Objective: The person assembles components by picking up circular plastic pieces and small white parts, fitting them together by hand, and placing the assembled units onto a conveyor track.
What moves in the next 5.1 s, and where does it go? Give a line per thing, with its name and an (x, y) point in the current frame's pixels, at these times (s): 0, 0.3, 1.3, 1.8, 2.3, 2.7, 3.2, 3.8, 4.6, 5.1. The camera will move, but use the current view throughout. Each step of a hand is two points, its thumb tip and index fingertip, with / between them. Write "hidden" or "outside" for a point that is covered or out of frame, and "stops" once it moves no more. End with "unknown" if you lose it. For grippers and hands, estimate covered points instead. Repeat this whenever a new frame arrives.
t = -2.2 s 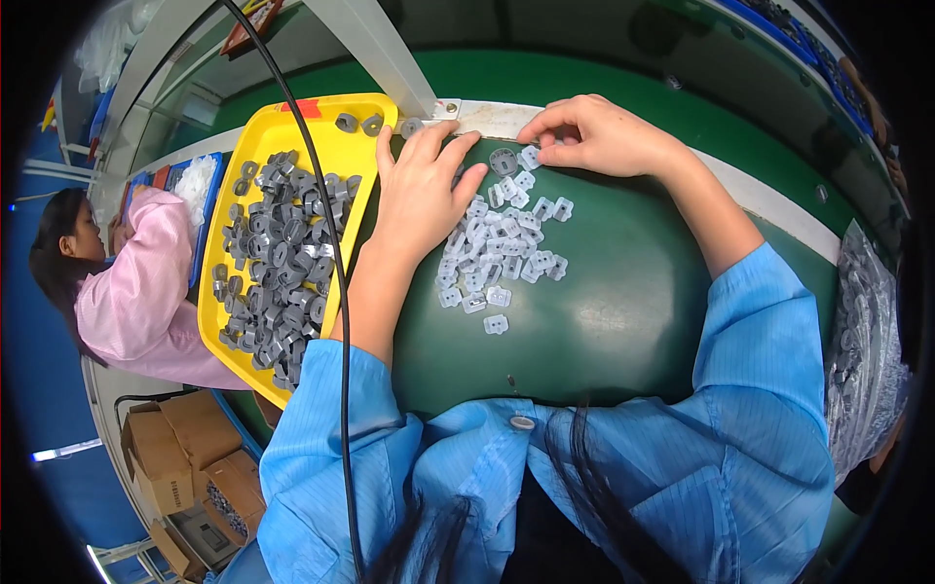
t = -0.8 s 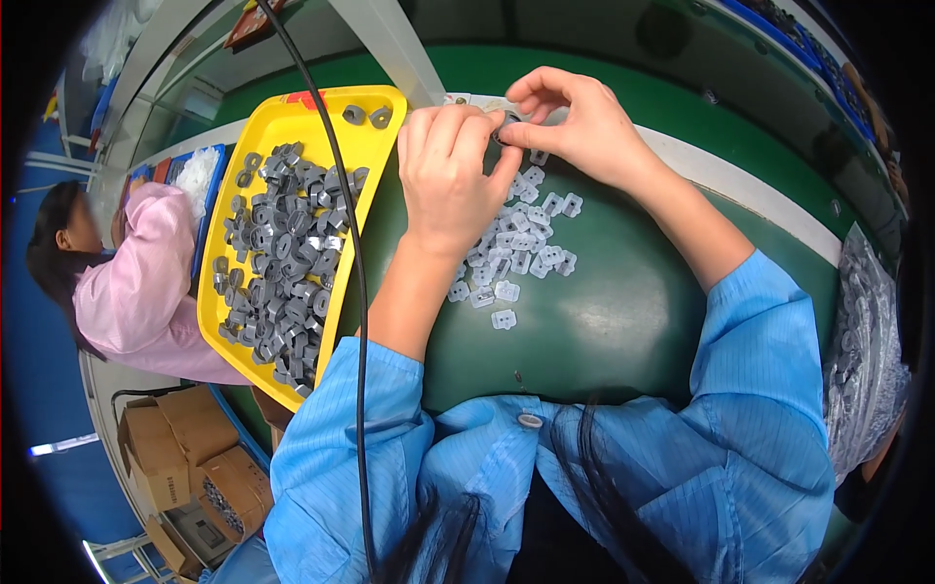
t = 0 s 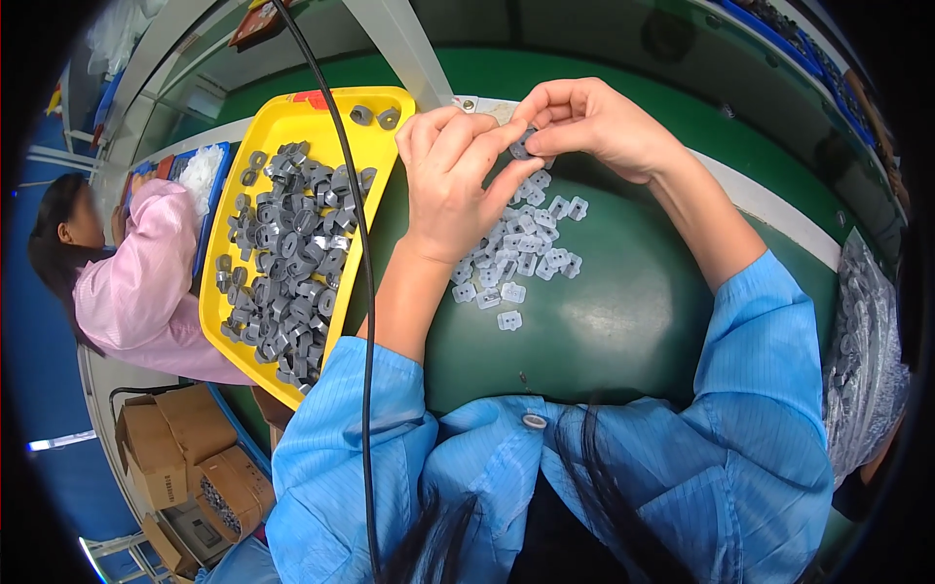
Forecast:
gray round plastic housing: (523, 143) (553, 99) (656, 97) stops
small white plastic insert: (522, 146) (549, 100) hidden hidden hidden hidden hidden hidden hidden hidden
gray round plastic housing: hidden hidden (475, 132) (490, 139) (490, 132) (476, 134) (506, 127) (507, 119) (526, 151) (514, 139)
small white plastic insert: (540, 158) (540, 158) (541, 154) (498, 130) (501, 138) (498, 140) (511, 126) hidden hidden (514, 141)
left hand: (529, 163)/(519, 129) (500, 155)/(486, 105) (504, 142)/(476, 115) (469, 95)/(510, 115) (468, 113)/(484, 98) (458, 111)/(477, 102) (484, 120)/(503, 104) (490, 122)/(499, 104) (515, 133)/(519, 129) (501, 120)/(503, 119)
right hand: (533, 144)/(523, 130) (559, 97)/(553, 91) (550, 162)/(541, 148) (510, 132)/(510, 127) (517, 145)/(522, 133) (538, 157)/(529, 141) (524, 122)/(525, 120) (519, 123)/(528, 108) (526, 158)/(522, 143) (528, 130)/(514, 115)

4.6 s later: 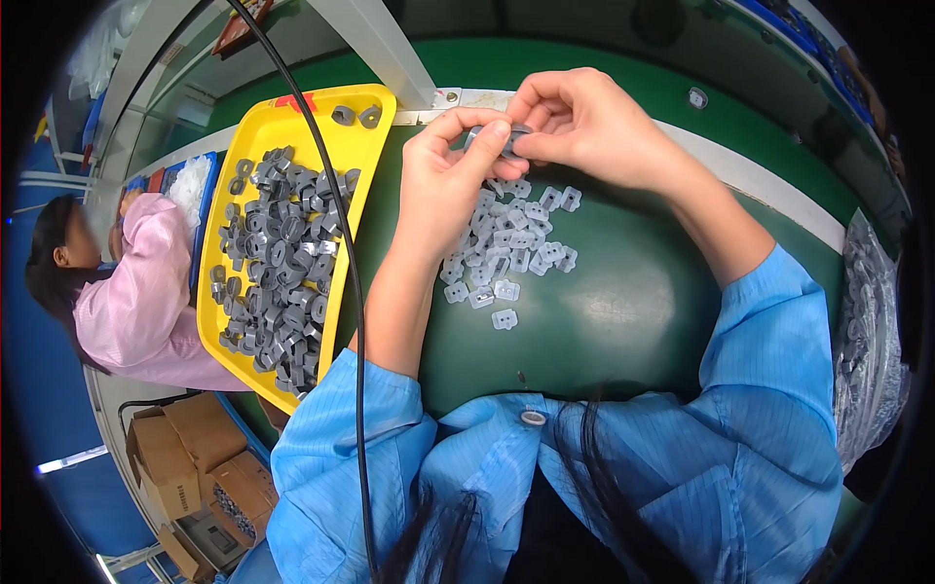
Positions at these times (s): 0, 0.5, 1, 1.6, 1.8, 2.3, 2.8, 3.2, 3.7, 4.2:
gray round plastic housing: (516, 142) (503, 130) (532, 85) (611, 64) stops
gray round plastic housing: (475, 139) (459, 129) (448, 139) (453, 123) (474, 118) (489, 132) (480, 130) (518, 150) (514, 136) (527, 116)
small white plastic insert: (570, 199) (570, 199) (570, 199) (571, 198) (547, 144) (493, 132) (507, 144) (518, 154) (515, 137) (525, 120)
left hand: (505, 123)/(509, 119) (489, 111)/(492, 110) (474, 107)/(481, 110) (473, 120)/(474, 100) (498, 131)/(480, 97) (513, 140)/(491, 112) (505, 137)/(481, 110) (529, 164)/(522, 126) (527, 157)/(512, 115) (502, 137)/(474, 86)
right hand: (518, 148)/(513, 133) (518, 120)/(504, 105) (534, 84)/(527, 77) (571, 208)/(589, 188) (554, 145)/(563, 144) (502, 132)/(510, 126) (499, 126)/(509, 119) (527, 140)/(518, 143) (533, 89)/(507, 89) (539, 106)/(509, 94)

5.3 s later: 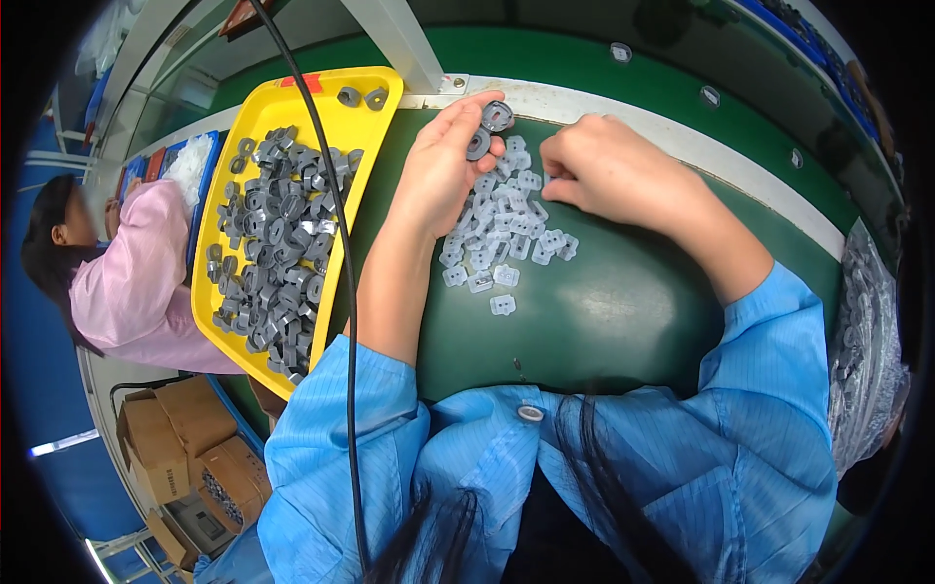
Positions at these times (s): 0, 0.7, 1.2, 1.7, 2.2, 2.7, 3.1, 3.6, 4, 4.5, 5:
gray round plastic housing: (498, 115) (504, 108) (519, 124) (516, 118) (611, 58) (642, 73) stops
small white plastic insert: (548, 182) (505, 108) (517, 127) (517, 120) hidden hidden hidden hidden hidden hidden hidden
gray round plastic housing: (478, 143) (494, 131) (484, 136) (466, 123) (433, 91) (462, 99) (484, 111) (494, 113) (517, 127) (520, 129) (514, 120)
small white plastic insert: hidden hidden hidden hidden (535, 178) (533, 177) (525, 150) (506, 114) (508, 117) (511, 122) (514, 126)
left hand: (476, 102)/(502, 99) (479, 107)/(489, 94) (493, 114)/(501, 106) (497, 108)/(502, 102) (434, 92)/(447, 82) (472, 107)/(473, 88) (465, 98)/(487, 86) (483, 105)/(495, 105) (500, 107)/(509, 114) (507, 112)/(514, 116) (493, 104)/(500, 109)
right hand: (563, 189)/(573, 178) (511, 107)/(523, 100) (516, 111)/(517, 109) (521, 125)/(512, 110) (607, 57)/(608, 43) (550, 184)/(534, 168) (528, 149)/(531, 141) (516, 126)/(521, 107) (516, 128)/(513, 122) (523, 125)/(521, 122) (530, 103)/(512, 98)

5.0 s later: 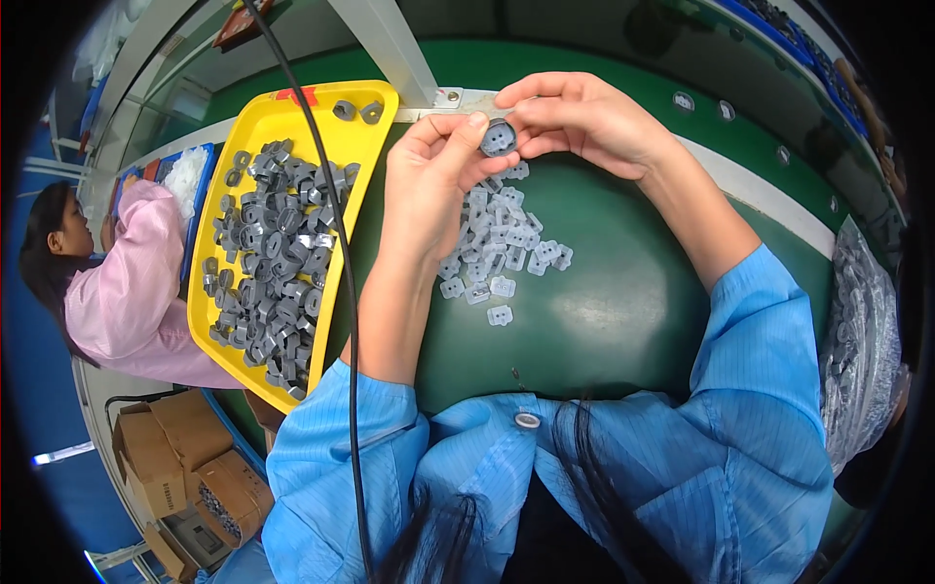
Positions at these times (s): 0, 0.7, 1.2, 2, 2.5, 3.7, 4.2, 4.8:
gray round plastic housing: (498, 137) (600, 59) (647, 77) stops
gray round plastic housing: (371, 111) (371, 111) (359, 99) (485, 128) (495, 127) (492, 131) (530, 167) (508, 150)
small white plastic insert: hidden (510, 173) (507, 168) (500, 125) (493, 126) hidden (527, 170) (508, 145)
gray round plastic housing: (345, 109) (334, 115) (338, 114) (473, 147) (473, 153) (475, 158) (504, 179) (486, 165)
left hand: (477, 117)/(484, 122) (345, 130)/(335, 99) (376, 112)/(358, 96) (504, 148)/(480, 115) (510, 141)/(479, 118) (508, 144)/(483, 119) (537, 190)/(529, 146) (528, 157)/(506, 120)
right hand: (514, 115)/(496, 110) (600, 60)/(607, 43) (519, 155)/(520, 141) (505, 124)/(504, 123) (496, 125)/(499, 122) (503, 129)/(510, 122) (534, 174)/(531, 167) (513, 134)/(500, 125)

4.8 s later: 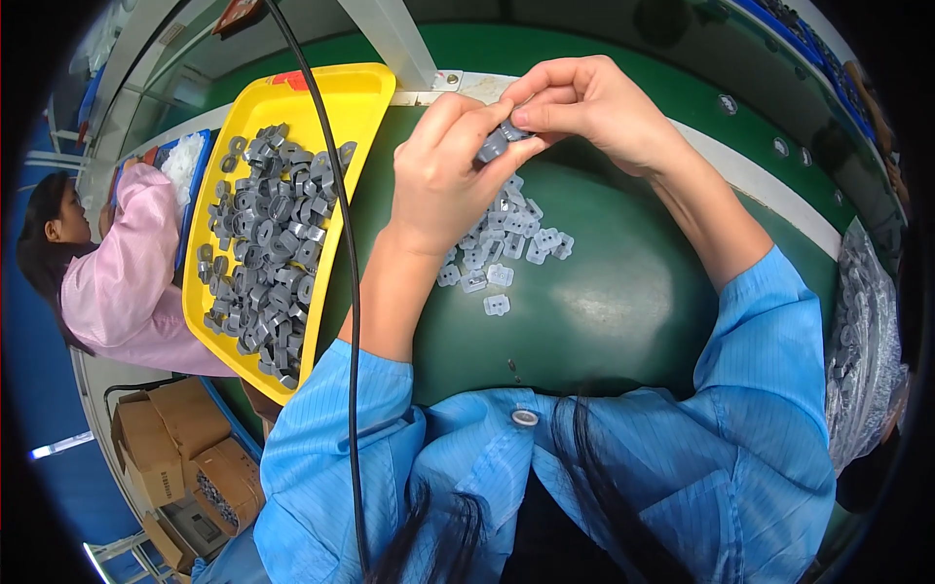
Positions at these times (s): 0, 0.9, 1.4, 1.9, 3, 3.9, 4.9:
gray round plastic housing: (514, 128) (583, 57) (727, 91) stops
gray round plastic housing: (491, 146) (449, 101) (462, 108) (495, 121) (518, 129) (527, 128) (646, 62)
small white plastic insert: hidden (507, 144) (511, 145) (497, 112) (517, 130) hidden hidden
left hand: (535, 142)/(514, 104) (447, 99)/(442, 88) (483, 125)/(456, 91) (510, 141)/(504, 102) (535, 145)/(520, 106) (528, 150)/(523, 105) (375, 90)/(379, 59)
right hand: (520, 118)/(507, 109) (582, 62)/(587, 43) (522, 144)/(521, 132) (515, 116)/(527, 106) (522, 119)/(522, 123) (537, 114)/(521, 103) (528, 154)/(513, 139)

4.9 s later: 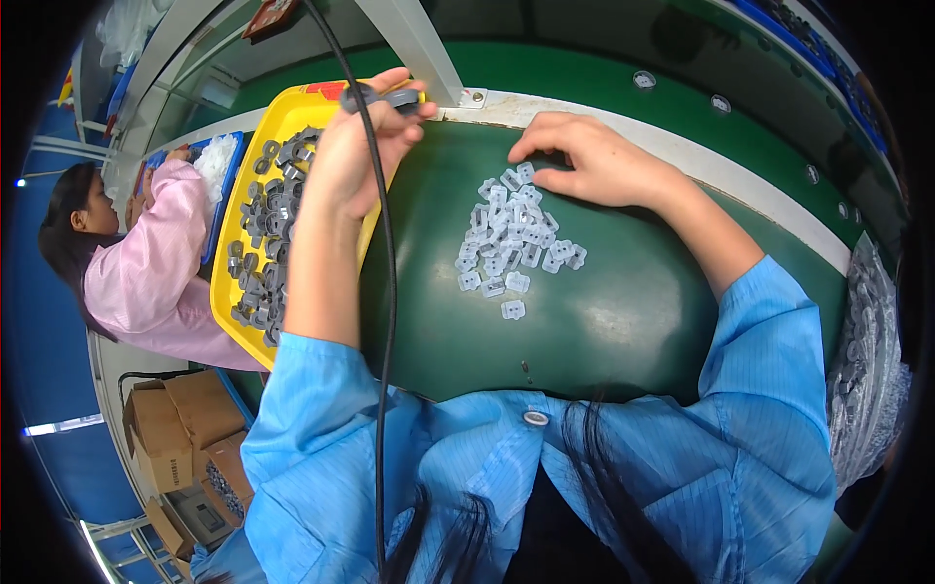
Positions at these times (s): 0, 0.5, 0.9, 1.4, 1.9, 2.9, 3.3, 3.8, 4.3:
gray round plastic housing: (403, 101) (471, 121) (496, 115) (509, 121) (522, 147) (550, 126) (613, 78) (626, 84) (626, 84)
small white plastic insert: (526, 172) (552, 152) (519, 115) (522, 119) (532, 147) hidden hidden hidden hidden
gray round plastic housing: (377, 101) (471, 148) (493, 145) (516, 151) (508, 164) (507, 154) (477, 123) (490, 113) (502, 135)
gray round plastic housing: (355, 98) (469, 164) (490, 158) (508, 165) (500, 175) (498, 164) (461, 129) (476, 122) (486, 142)
small white plastic insert: hidden hidden hidden hidden hidden hidden hidden (546, 188) (559, 147)
left hand: (402, 107)/(405, 78) (463, 103)/(495, 112) (479, 115)/(504, 110) (499, 119)/(518, 122) (514, 127)/(522, 137) (491, 118)/(521, 132) (492, 135)/(473, 106) (508, 123)/(490, 100) (517, 156)/(499, 121)
right hand: (543, 170)/(530, 155) (564, 153)/(543, 143) (526, 118)/(525, 117) (532, 121)/(535, 97) (537, 144)/(538, 138) (546, 134)/(542, 118) (615, 77)/(624, 73) (574, 165)/(565, 144) (564, 137)/(560, 121)

